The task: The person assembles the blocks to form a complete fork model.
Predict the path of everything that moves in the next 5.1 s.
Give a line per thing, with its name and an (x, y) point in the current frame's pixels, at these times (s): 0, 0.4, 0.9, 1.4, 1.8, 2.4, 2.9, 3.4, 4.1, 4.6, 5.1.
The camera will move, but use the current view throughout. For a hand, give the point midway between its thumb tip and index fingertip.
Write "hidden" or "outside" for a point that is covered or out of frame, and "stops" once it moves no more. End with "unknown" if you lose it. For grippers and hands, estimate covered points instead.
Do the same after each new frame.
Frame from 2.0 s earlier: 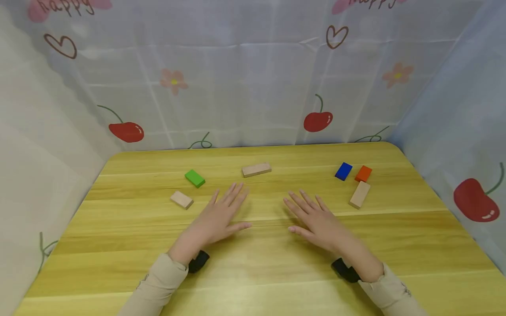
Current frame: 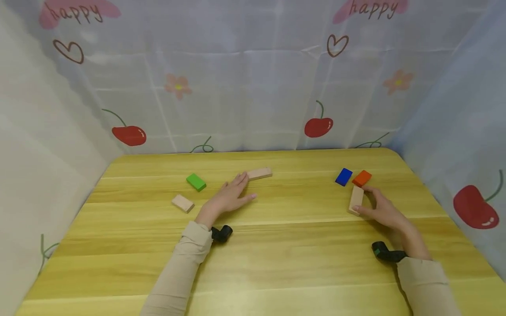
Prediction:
long plain wooden block: (357, 199) (352, 199) (351, 197) (350, 196) (355, 188) (324, 186) (285, 208) (275, 212) stops
right hand: (361, 196) (358, 195) (351, 199) (360, 200) (364, 195) (334, 181) (289, 194) (277, 196) (277, 196) (279, 215) (278, 217)

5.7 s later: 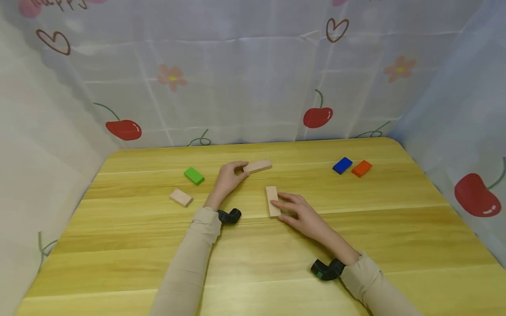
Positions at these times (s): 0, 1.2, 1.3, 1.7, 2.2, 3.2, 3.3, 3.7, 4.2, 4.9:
long plain wooden block: (257, 166) (269, 181) stops
orange block: (361, 169) (361, 169) (361, 169) (361, 169) (361, 169) (362, 167) (361, 167) (360, 167) (351, 169) (311, 185)
left hand: (251, 168) (262, 181) (262, 182) (263, 183) (277, 189) stops
right hand: (277, 209) (277, 209) (277, 209) (277, 209) (279, 205) (366, 165) (365, 166) (362, 167) (353, 168) (314, 187)

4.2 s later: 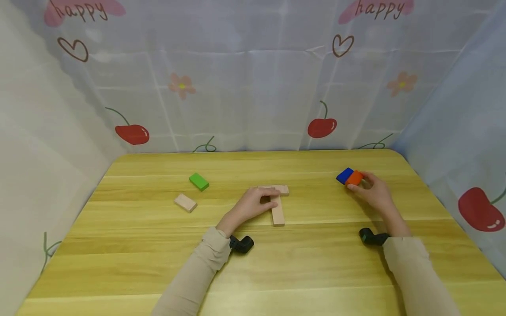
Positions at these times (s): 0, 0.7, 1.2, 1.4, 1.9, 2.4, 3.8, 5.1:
orange block: (354, 179) (315, 195) (288, 229) (287, 233) (283, 237) stops
right hand: (357, 178) (318, 196) (289, 228) (287, 232) (283, 236) (285, 235) (333, 180) (347, 170)

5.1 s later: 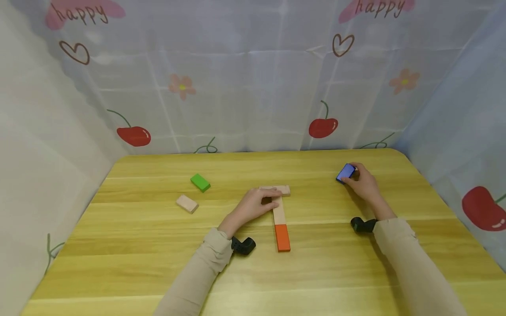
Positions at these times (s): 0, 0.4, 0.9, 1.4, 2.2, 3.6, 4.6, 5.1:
blue block: (345, 173) (322, 172) (296, 173) (290, 176) stops
green block: (200, 183) (200, 183) (200, 183) (200, 183) (200, 183) (200, 183) (202, 180) (221, 169)
left hand: (283, 198) (283, 198) (283, 198) (283, 198) (283, 198) (252, 172) (203, 180) (222, 169)
right hand: (349, 170) (327, 167) (300, 169) (292, 172) (296, 169) unknown

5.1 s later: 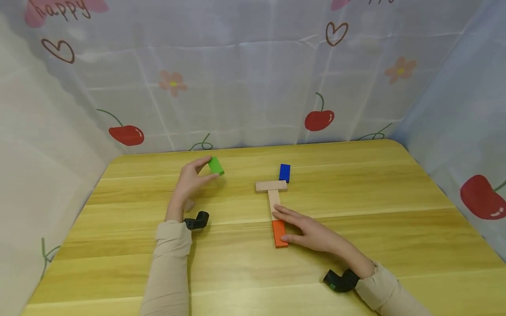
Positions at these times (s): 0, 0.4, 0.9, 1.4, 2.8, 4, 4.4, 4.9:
green block: (216, 166) (260, 164) (268, 170) stops
left hand: (218, 166) (261, 164) (272, 168) (271, 168) (241, 171) (189, 198) (191, 198) (192, 194)

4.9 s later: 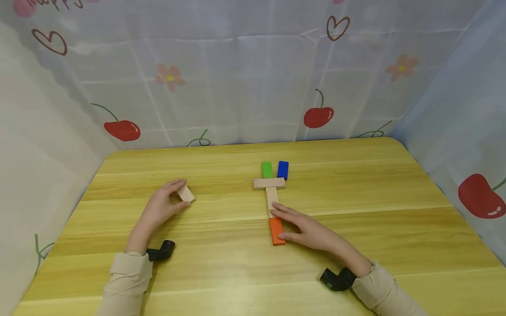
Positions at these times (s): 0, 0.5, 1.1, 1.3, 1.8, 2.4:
short plain wooden block: (186, 194) (186, 192) (226, 171) (239, 170) (250, 171) (251, 172)
left hand: (189, 191) (188, 185) (226, 163) (240, 162) (251, 165) (255, 168)

